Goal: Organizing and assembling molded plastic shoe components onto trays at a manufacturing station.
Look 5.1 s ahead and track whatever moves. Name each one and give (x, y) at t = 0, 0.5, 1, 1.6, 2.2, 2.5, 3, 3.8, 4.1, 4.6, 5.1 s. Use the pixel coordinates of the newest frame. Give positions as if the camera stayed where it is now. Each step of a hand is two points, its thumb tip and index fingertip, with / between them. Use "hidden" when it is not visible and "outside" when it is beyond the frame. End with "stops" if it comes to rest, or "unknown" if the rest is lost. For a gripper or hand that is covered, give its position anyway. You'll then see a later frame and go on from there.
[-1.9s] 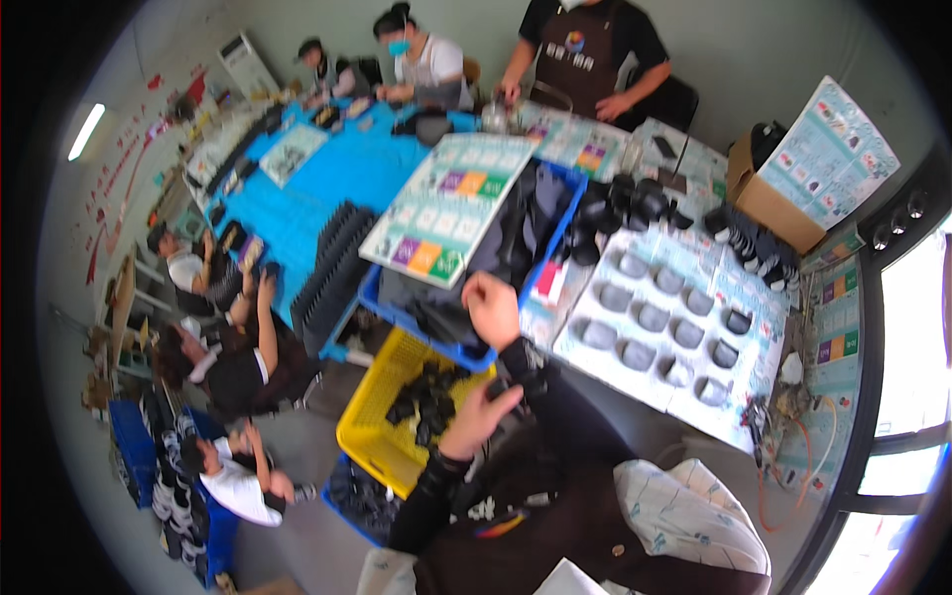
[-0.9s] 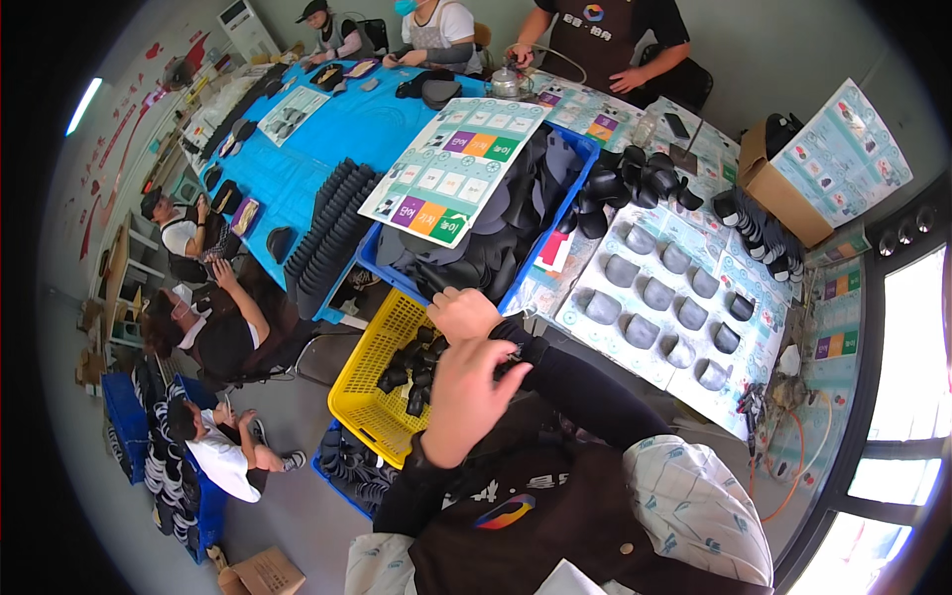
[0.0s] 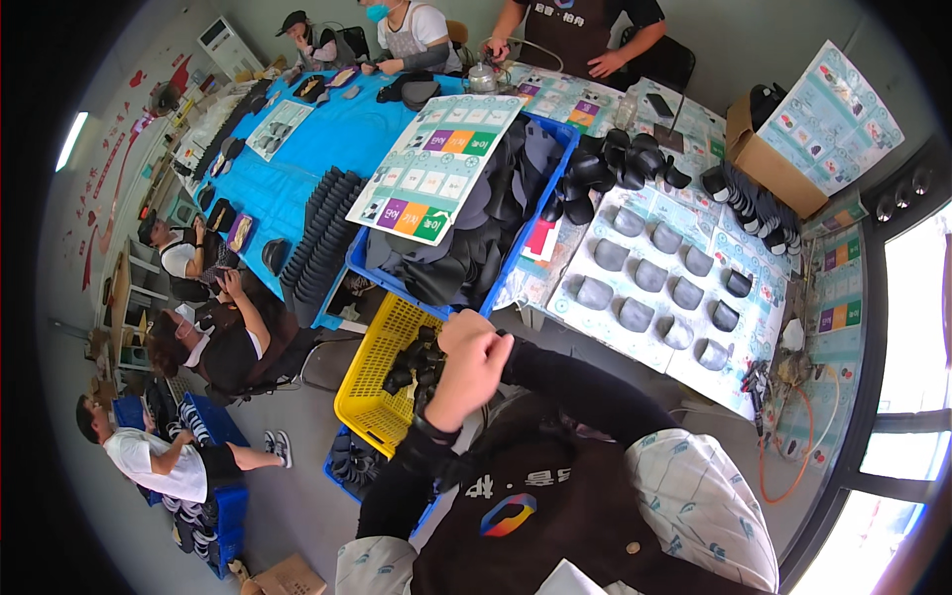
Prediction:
printed paper board with colored squares: (437, 164) (437, 164) (437, 164) (437, 164) (455, 182) (464, 174) stops
gray molded toe cap: (593, 295) (593, 295) (593, 295) (593, 295) (593, 295) (593, 295) (596, 292) (563, 219) (470, 154) (455, 116) (451, 115)
gray molded toe cap: (634, 315) (634, 315) (634, 315) (634, 315) (634, 315) (634, 315) (634, 315) (630, 315) (589, 277) (492, 120) (481, 126)
left hand: (510, 340)/(498, 353) (521, 363)/(510, 349) (509, 347)/(517, 354) (397, 264)/(413, 271) (432, 262)/(434, 268) (528, 297)/(494, 273) (608, 308)/(573, 270) (552, 249)/(545, 185) (458, 195)/(457, 130) (441, 133)/(461, 98) (439, 134)/(459, 99)
right hand: (507, 317)/(496, 324) (434, 277)/(430, 277) (474, 217)/(463, 217) (502, 302)/(500, 302) (652, 404)/(652, 405) (635, 368)/(664, 365) (625, 333)/(657, 327) (617, 315)/(663, 309) (575, 291)/(622, 261) (495, 135)/(509, 92) (482, 133)/(490, 98)

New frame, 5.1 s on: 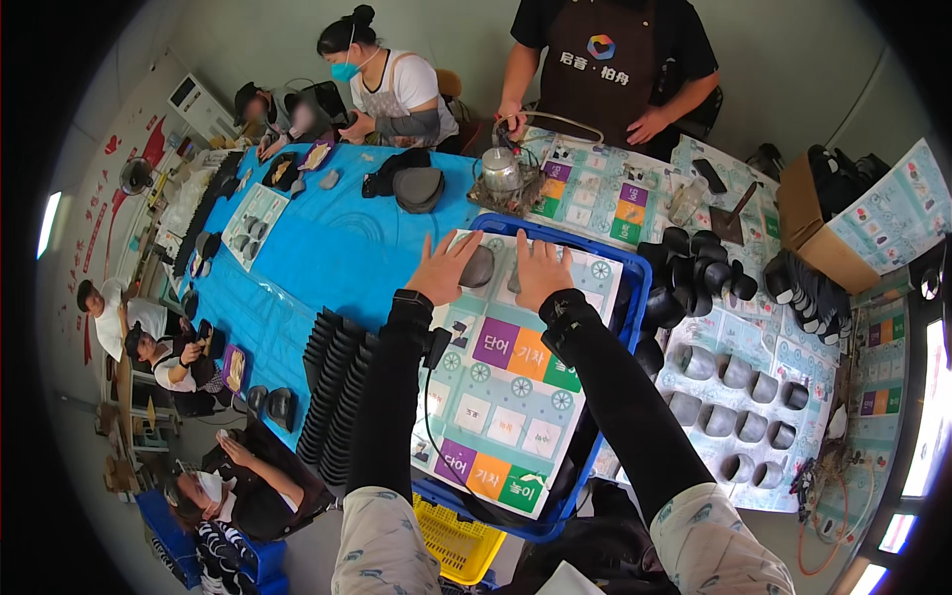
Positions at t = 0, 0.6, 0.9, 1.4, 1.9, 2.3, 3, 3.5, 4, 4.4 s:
printed paper board with colored squares: (510, 369) (518, 371) (514, 377) (526, 382) stops
gray molded toe cap: (519, 277) (552, 287) stops
gray molded toe cap: (680, 406) (680, 406) (680, 406) (680, 406) (678, 403) (692, 400) (524, 404) (483, 340) stops
gray molded toe cap: (684, 408) (684, 408) (684, 408) (684, 408) (684, 408) (707, 416) (716, 414) (614, 308) (592, 303) (608, 311)
left hand: (458, 282)/(480, 230) (425, 304)/(425, 300) (427, 310)/(415, 313) (688, 417)/(647, 385) (689, 406)/(654, 376) (694, 411)/(668, 371) (521, 429)/(492, 356) (473, 361)/(482, 298) (454, 360)/(417, 306) (575, 427)/(527, 392)
right hand: (521, 286)/(525, 229) (592, 364)/(600, 366) (593, 381)/(599, 378) (696, 463)/(727, 449) (705, 433)/(735, 421) (694, 425)/(732, 415) (699, 412)/(740, 407) (607, 334)/(640, 268) (585, 329)/(616, 263) (685, 456)/(701, 430)

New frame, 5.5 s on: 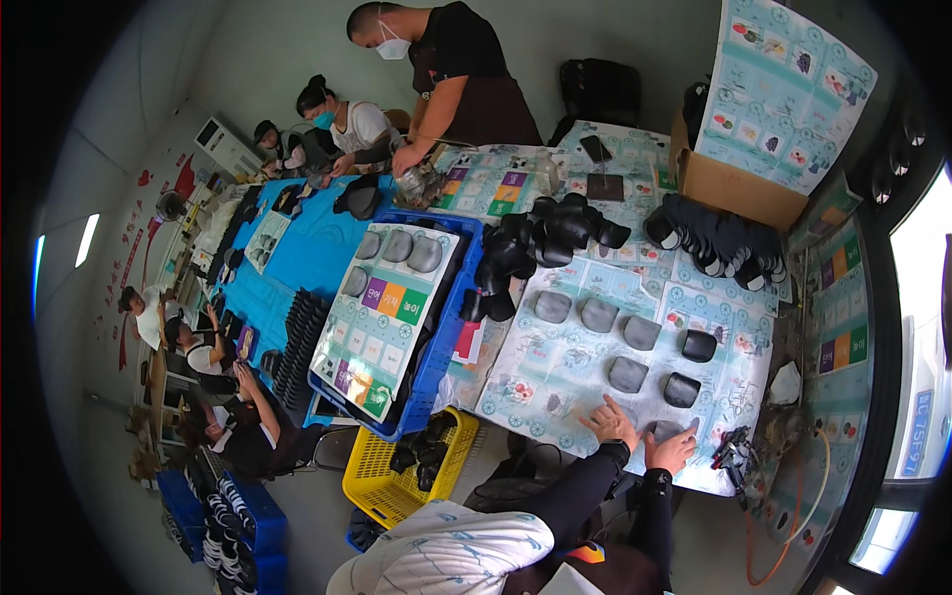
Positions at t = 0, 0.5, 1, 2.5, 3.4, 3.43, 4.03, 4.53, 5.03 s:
gray molded toe cap: (617, 425) (618, 423) (509, 372) (372, 287) stops
gray molded toe cap: (668, 434) (666, 431) (628, 417) (405, 293) stops
gray molded toe cap: (552, 306) (552, 306) (552, 306) (552, 306) (560, 308) (560, 307) (556, 295) (380, 340) (328, 323)
gray molded toe cap: (628, 375) (628, 375) (628, 375) (628, 375) (637, 378) (638, 376) (634, 378) (499, 342) (364, 333)
left hand: (638, 427)/(601, 391) (626, 428)/(602, 391) (507, 392)/(497, 330) (391, 336)/(379, 309) (581, 327)/(544, 289) (581, 327)/(545, 289) (568, 309)/(531, 274) (393, 365)/(373, 314) (337, 339)/(329, 299)
right hand: (650, 434)/(698, 424) (646, 430)/(696, 420) (616, 429)/(661, 397) (492, 362)/(502, 336) (619, 378)/(666, 368) (619, 378)/(666, 368) (618, 382)/(663, 371) (492, 371)/(517, 314) (376, 350)/(372, 304)

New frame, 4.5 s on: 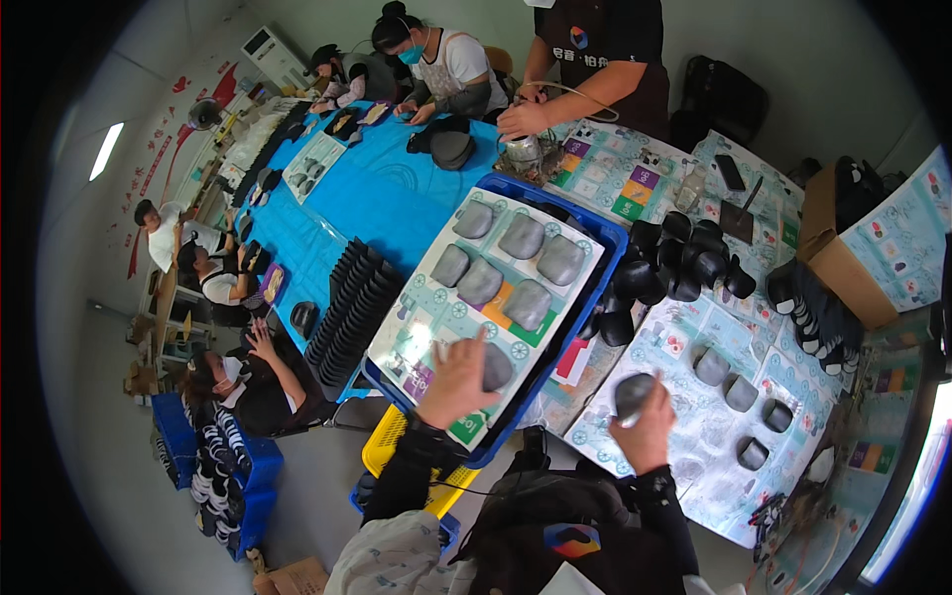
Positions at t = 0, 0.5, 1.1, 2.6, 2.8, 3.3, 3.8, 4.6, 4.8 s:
gray molded toe cap: (494, 367) (405, 317) (419, 316) stops
gray molded toe cap: (635, 394) (459, 343) stops
gray molded toe cap: (711, 366) (711, 366) (711, 366) (711, 366) (711, 366) (707, 365) (684, 375) (413, 382) (418, 372)
gray molded toe cap: (739, 393) (739, 393) (739, 393) (739, 393) (739, 393) (739, 393) (726, 383) (500, 375) (501, 357)
left hand: (498, 393)/(481, 325) (411, 332)/(410, 283) (420, 335)/(429, 287) (542, 387)/(537, 349) (641, 425)/(624, 370) (719, 379)/(696, 331) (685, 399)/(688, 342) (401, 401)/(400, 353) (397, 389)/(409, 349)
right hand: (615, 420)/(662, 369) (470, 363)/(479, 309) (458, 353)/(465, 304) (682, 467)/(719, 463) (700, 453)/(739, 455) (723, 405)/(758, 408) (722, 382)/(756, 386) (496, 397)/(511, 345) (497, 378)/(506, 330)

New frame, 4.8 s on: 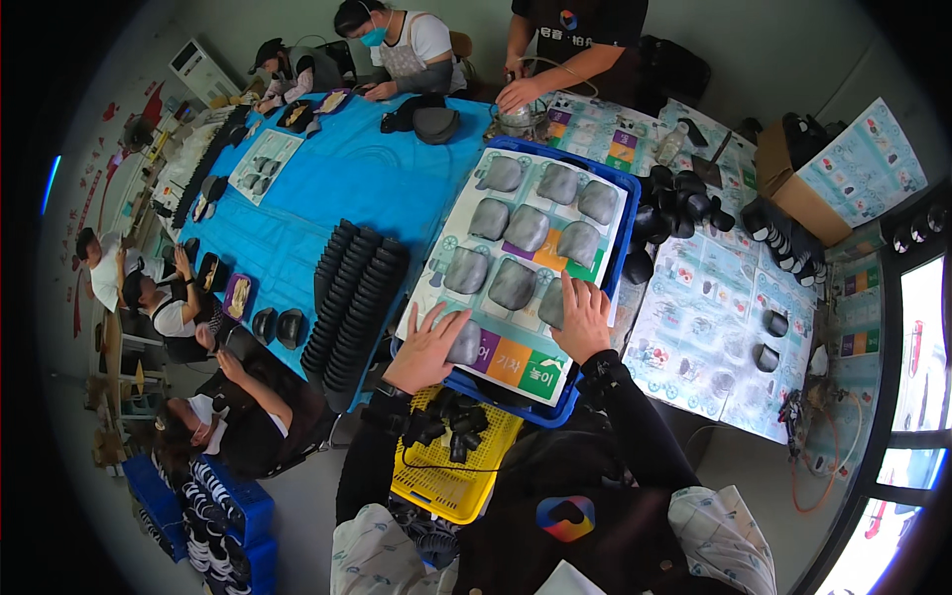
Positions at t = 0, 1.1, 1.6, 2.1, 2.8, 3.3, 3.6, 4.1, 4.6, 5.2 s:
printed paper board with colored squares: (522, 271) (522, 268) (519, 267) (520, 269) (527, 257) (491, 219) (458, 187) (404, 166) (385, 164) (384, 179)
gray molded toe cap: (463, 341) (404, 172) stops
gray molded toe cap: (555, 303) (389, 143) stops
left hand: (450, 361)/(466, 308) (413, 304)/(408, 305) (417, 301)/(407, 309) (418, 300)/(422, 300) unknown
right hand: (556, 325)/(568, 269) (572, 354)/(580, 353) (568, 349)/(568, 355) (576, 333)/(582, 327) (607, 306)/(610, 294) (581, 230)/(581, 219) (540, 176)/(538, 167) (473, 138)/(471, 132) (444, 132)/(441, 126) (441, 150)/(438, 142)

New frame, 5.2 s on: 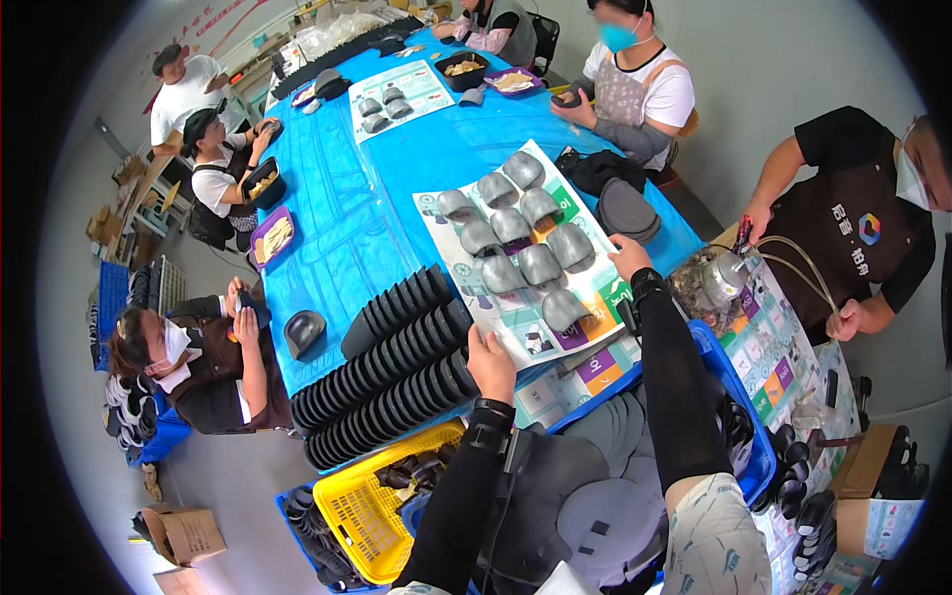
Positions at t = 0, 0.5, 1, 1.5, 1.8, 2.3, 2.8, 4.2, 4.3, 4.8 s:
printed paper board with colored squares: (524, 254) (519, 260) (537, 256) (500, 242) stops
black molded toe cap: hidden hidden hidden hidden hidden hidden hidden (656, 468) (694, 502) outside
left hand: (489, 329)/(475, 320) (494, 328)/(480, 325) (544, 344)/(490, 335) (539, 406)/(524, 384) outside outside outside (685, 498)/(673, 482) (695, 517)/(687, 506) outside
right hand: (608, 250)/(609, 236) (608, 259)/(614, 249) (630, 272)/(635, 266) (670, 594)/(676, 573) outside outside outside outside outside outside

